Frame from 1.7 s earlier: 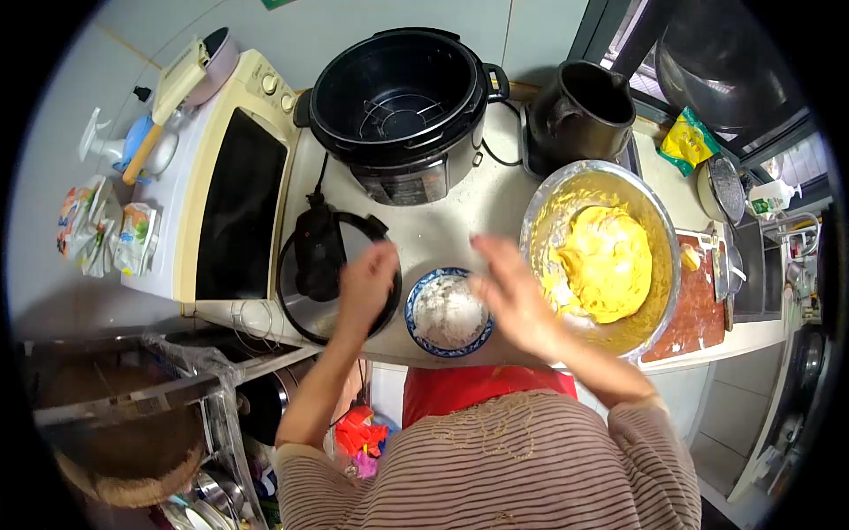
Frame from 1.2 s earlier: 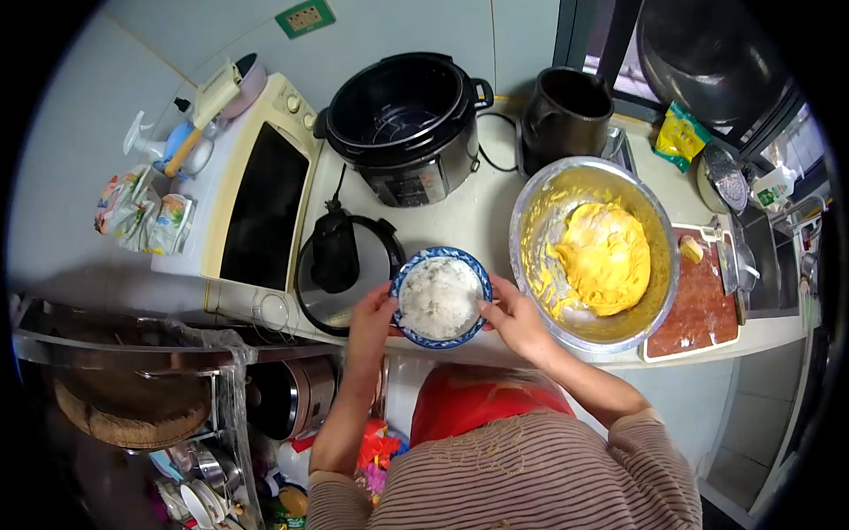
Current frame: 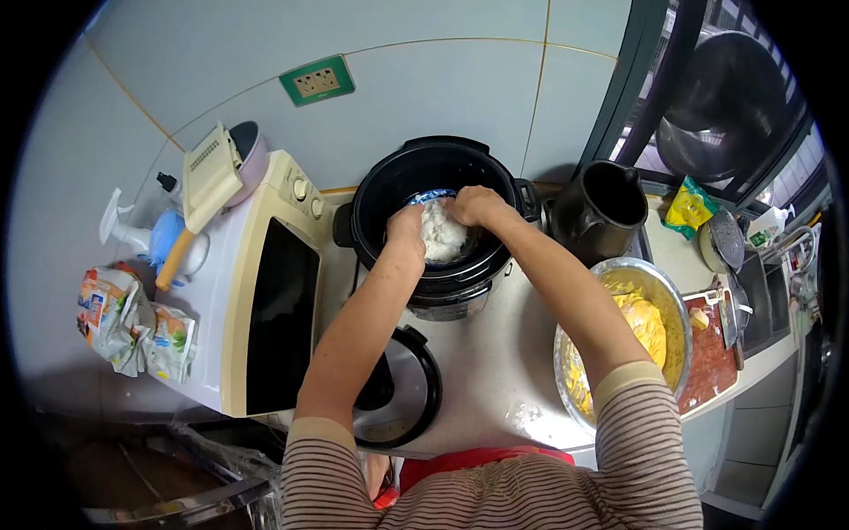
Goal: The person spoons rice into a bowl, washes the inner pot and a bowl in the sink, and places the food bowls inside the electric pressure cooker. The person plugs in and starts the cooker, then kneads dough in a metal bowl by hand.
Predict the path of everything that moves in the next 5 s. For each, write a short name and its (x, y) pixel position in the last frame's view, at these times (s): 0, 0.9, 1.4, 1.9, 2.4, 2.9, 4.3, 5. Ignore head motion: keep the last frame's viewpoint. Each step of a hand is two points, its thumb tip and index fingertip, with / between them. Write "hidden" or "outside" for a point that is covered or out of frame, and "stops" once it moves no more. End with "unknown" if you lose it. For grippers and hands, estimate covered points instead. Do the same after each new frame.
perforated metal steamer plate: (728, 240) (728, 240) (734, 240) (718, 230) (743, 235) (666, 206) (438, 216) (439, 220)
left hand: (418, 205)/(420, 210) (420, 196)/(396, 182) (669, 268)/(681, 252) (731, 266)/(732, 252) (742, 257)/(739, 239) (717, 267)/(711, 232) (389, 222)/(389, 209) (434, 252)/(437, 211)
right hand: (438, 198)/(463, 204) (570, 239)/(581, 239) (736, 265)/(734, 266) (728, 241)/(729, 238) (747, 236)/(752, 241) (686, 219)/(687, 218) (424, 241)/(438, 224) (460, 245)/(459, 219)

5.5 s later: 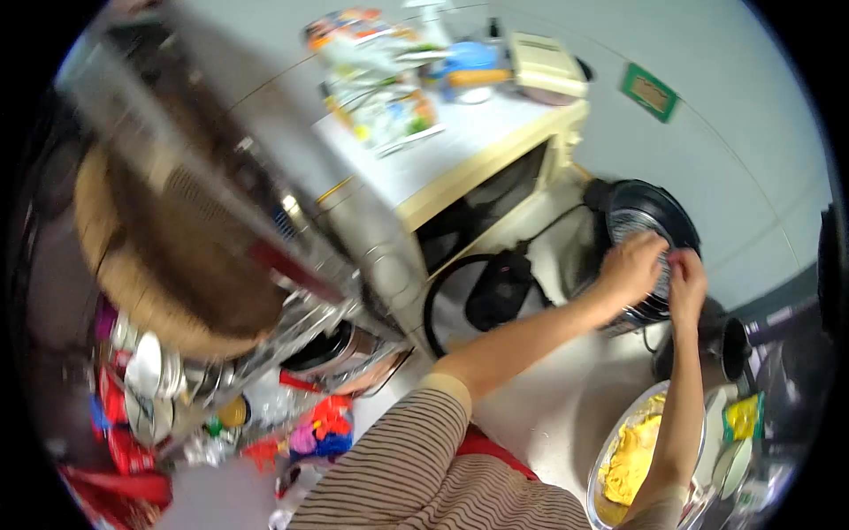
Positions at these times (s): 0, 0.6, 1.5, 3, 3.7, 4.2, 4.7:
left hand: (656, 264)/(660, 246) (519, 446)/(525, 431) unknown
right hand: (676, 263)/(673, 259) (550, 492)/(547, 483) unknown

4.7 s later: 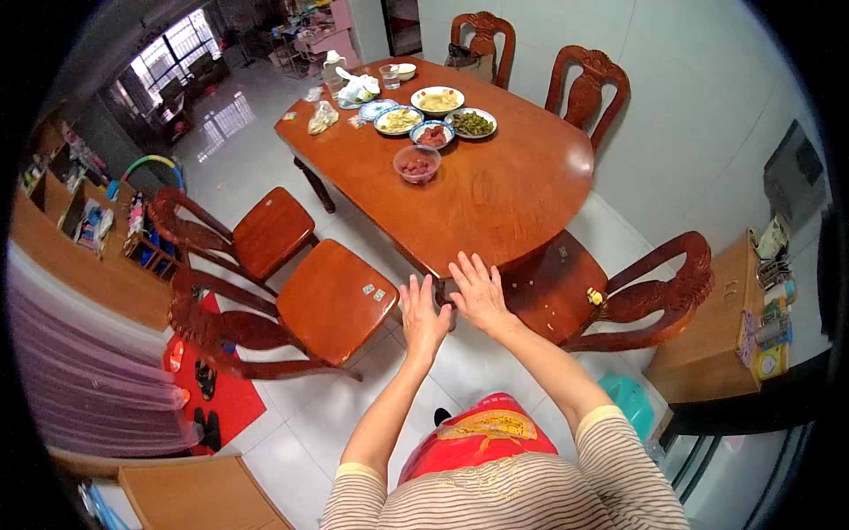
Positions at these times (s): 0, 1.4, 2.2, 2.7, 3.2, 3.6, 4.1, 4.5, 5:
blue-rimmed bowl of red meat: (432, 135) (433, 135) (453, 160) (529, 228) (622, 455) (581, 444) outside outside outside
left hand: (446, 308)/(427, 277) (381, 159)/(381, 165) (432, 162)/(440, 164) (507, 214)/(514, 217) (613, 434)/(619, 430) (579, 417)/(589, 422) (590, 529)/(599, 529) outside outside/(642, 529)
right hand: (455, 297)/(454, 265) (444, 148)/(449, 144) (470, 177)/(477, 169) (541, 261)/(550, 250) (606, 482)/(617, 473) (558, 469)/(569, 467) outside outside outside

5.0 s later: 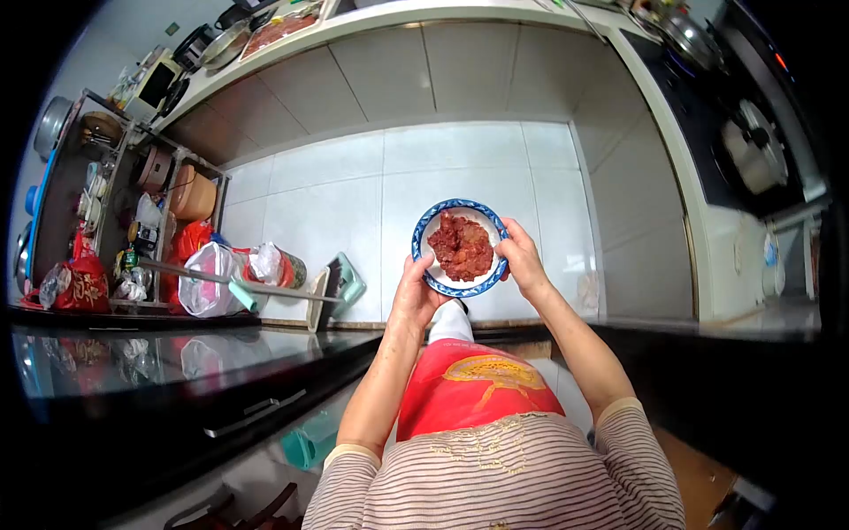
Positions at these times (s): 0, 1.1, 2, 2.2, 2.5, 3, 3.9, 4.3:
blue-rimmed bowl of red meat: (460, 248) (250, 65) (168, 85) (162, 76) (165, 53) (194, 36) (184, 38) (184, 38)
left hand: (430, 255)/(432, 244) (234, 75)/(243, 75) (161, 96)/(162, 97) (155, 86)/(156, 85) (157, 61)/(159, 59) (188, 41)/(192, 37) (148, 72)/(148, 73) (148, 84)/(148, 84)
right hand: (499, 247)/(488, 227) (263, 50)/(259, 53) (174, 75)/(173, 77) (169, 68)/(168, 68) (173, 46)/(175, 42) (194, 33)/(198, 31) (168, 88)/(167, 83) (159, 81)/(156, 77)

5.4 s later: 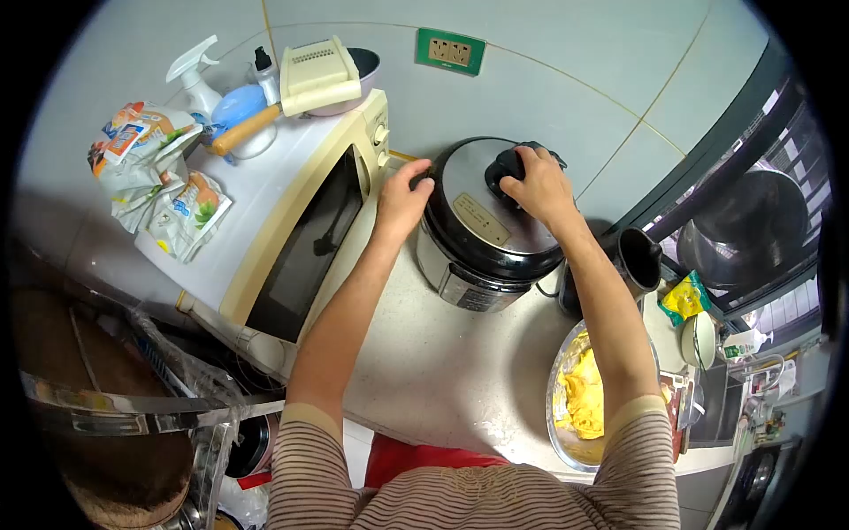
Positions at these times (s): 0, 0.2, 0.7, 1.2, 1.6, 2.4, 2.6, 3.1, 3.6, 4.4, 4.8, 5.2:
black power plug with cord: hidden hidden (373, 265) (365, 214) (433, 80) (448, 67) (447, 65) (451, 65) (452, 64) (448, 53) stops
left hand: (429, 179)/(425, 161) (372, 222)/(367, 214) (385, 270)/(358, 263) (381, 212)/(361, 209) (449, 80)/(429, 81) (447, 67)/(446, 68) (448, 66)/(446, 68) (450, 68)/(446, 71) (454, 67)/(445, 73) (436, 251)/(418, 223) (481, 252)/(472, 213) (493, 253)/(497, 226)
right hand: (509, 180)/(522, 153) (496, 169)/(517, 157) (497, 168)/(516, 159) (499, 179)/(508, 158) (500, 180)/(512, 158) (477, 103)/(458, 74) (477, 100)/(460, 74) (471, 101)/(466, 78) (466, 97)/(465, 83) (474, 366)/(487, 343) (464, 348)/(488, 321) (464, 336)/(481, 312)

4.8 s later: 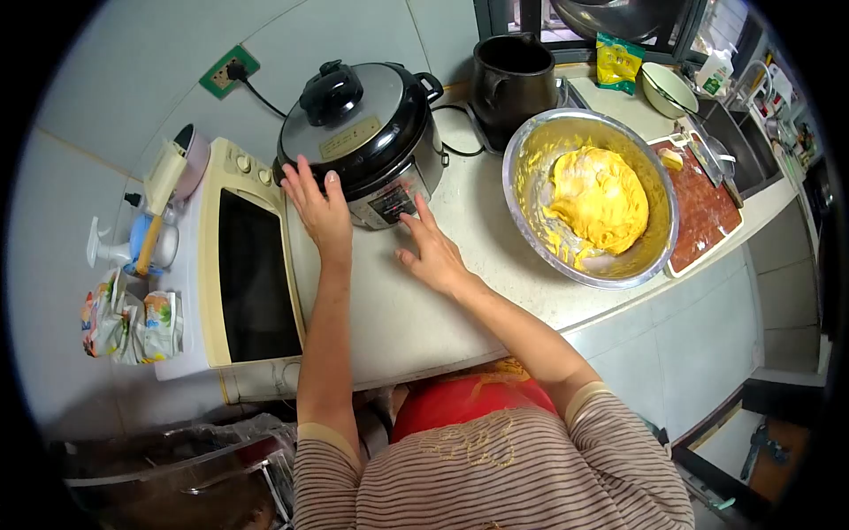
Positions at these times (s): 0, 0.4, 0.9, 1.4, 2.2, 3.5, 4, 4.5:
metal bowl of yellow dough: (590, 197) (590, 197) (590, 197) (590, 197) (590, 197) (590, 197) (593, 209) (567, 232)
left hand: (331, 173)/(301, 155) (341, 165)/(328, 145) (343, 166)/(329, 145) (342, 165)/(328, 144) (283, 176)/(275, 166) (423, 223)/(407, 211) (521, 242)/(514, 225) (465, 250)/(438, 236)
right hand: (403, 254)/(407, 216) (397, 245)/(398, 215) (402, 241)/(402, 213) (402, 234)/(407, 223) (302, 119)/(297, 86) (500, 289)/(501, 263) (684, 243)/(689, 227) (673, 233)/(670, 219)

